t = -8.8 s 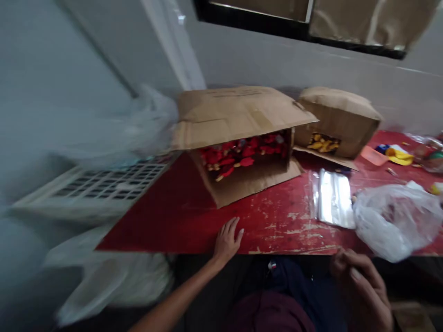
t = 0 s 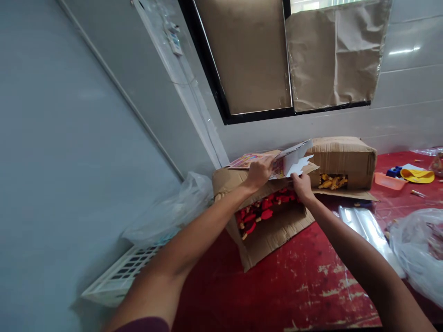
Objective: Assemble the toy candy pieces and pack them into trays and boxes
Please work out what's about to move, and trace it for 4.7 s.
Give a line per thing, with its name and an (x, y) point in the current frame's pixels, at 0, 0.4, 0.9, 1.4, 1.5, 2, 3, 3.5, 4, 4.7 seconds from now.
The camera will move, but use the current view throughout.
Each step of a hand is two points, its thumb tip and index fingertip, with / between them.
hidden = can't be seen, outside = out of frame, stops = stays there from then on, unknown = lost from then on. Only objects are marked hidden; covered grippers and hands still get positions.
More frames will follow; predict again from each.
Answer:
stack of flat printed box blanks: (276, 161) (277, 160) (272, 158) (272, 160) (272, 160) (272, 159) (268, 147) (277, 174) stops
printed folding display box: hidden hidden hidden hidden hidden hidden (286, 168) (262, 186) (248, 239) (250, 329)
left hand: (274, 161)/(278, 157) (265, 154)/(265, 152) (277, 162)/(278, 160) (275, 161)/(277, 157) (278, 164)/(279, 159) (278, 169)/(280, 168) (256, 149)/(260, 146) (268, 247)/(279, 248) (164, 297)/(189, 257) outside/(219, 315)
right hand: (292, 173)/(289, 175) (295, 173)/(293, 172) (281, 174)/(279, 171) (281, 171)/(281, 165) (282, 172)/(283, 168) (280, 181)/(284, 177) (300, 162)/(295, 171) (308, 180)/(304, 180) (298, 195)/(287, 188) (277, 269)/(283, 286)

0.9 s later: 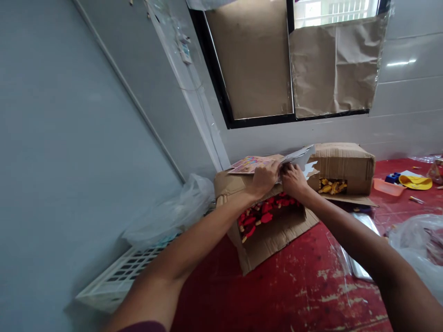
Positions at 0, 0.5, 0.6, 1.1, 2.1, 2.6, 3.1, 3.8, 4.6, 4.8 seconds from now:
stack of flat printed box blanks: (274, 162) (274, 164) (274, 164) (273, 163) (270, 152) (278, 178) stops
printed folding display box: hidden hidden hidden hidden (287, 171) (265, 189) (256, 234) (251, 320) outside outside
left hand: (279, 166)/(280, 164) (278, 165)/(279, 161) (280, 168)/(281, 163) (280, 173)/(282, 171) (260, 153)/(263, 150) (270, 247)/(280, 248) (178, 286)/(203, 249) outside/(220, 316) unknown
right hand: (282, 178)/(281, 174) (282, 175)/(282, 169) (284, 175)/(284, 172) (281, 184)/(285, 181) (301, 166)/(296, 175) (309, 183)/(305, 183) (300, 197)/(289, 190) (278, 270)/(284, 287) outside outside

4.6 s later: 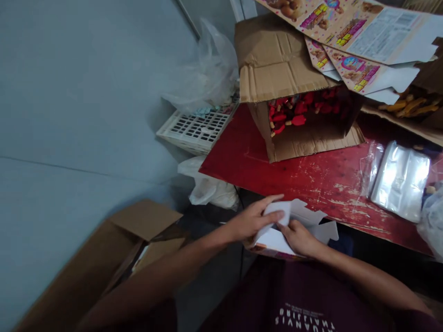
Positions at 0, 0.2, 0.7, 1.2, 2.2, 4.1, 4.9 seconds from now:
printed folding display box: (287, 231) (288, 232) (291, 228) (285, 231) (260, 178) (290, 107) (290, 107)
right hand: (278, 221)/(279, 235) (283, 226)/(281, 234) (326, 221)/(318, 213) (314, 213)/(300, 219) (300, 193)/(289, 190) unknown

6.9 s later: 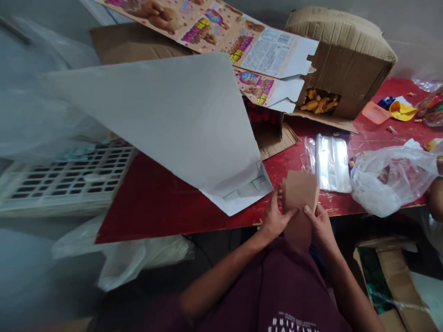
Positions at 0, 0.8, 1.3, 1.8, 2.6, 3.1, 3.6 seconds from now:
tan cardboard insert: (300, 205) (297, 217) (296, 216) (286, 230) (250, 205) (240, 193) (245, 197)
left hand: (296, 207)/(286, 188) (282, 192)/(275, 178) (280, 201)/(273, 181) (273, 218)/(272, 206) (232, 220)/(224, 200) (228, 210)/(222, 195) (249, 201)/(245, 188)
right hand: (304, 208)/(301, 204) (322, 213)/(323, 206) (327, 208)/(318, 205) (313, 219)/(315, 208) (285, 200)/(278, 186) (275, 185)/(262, 174) (267, 186)/(262, 181)

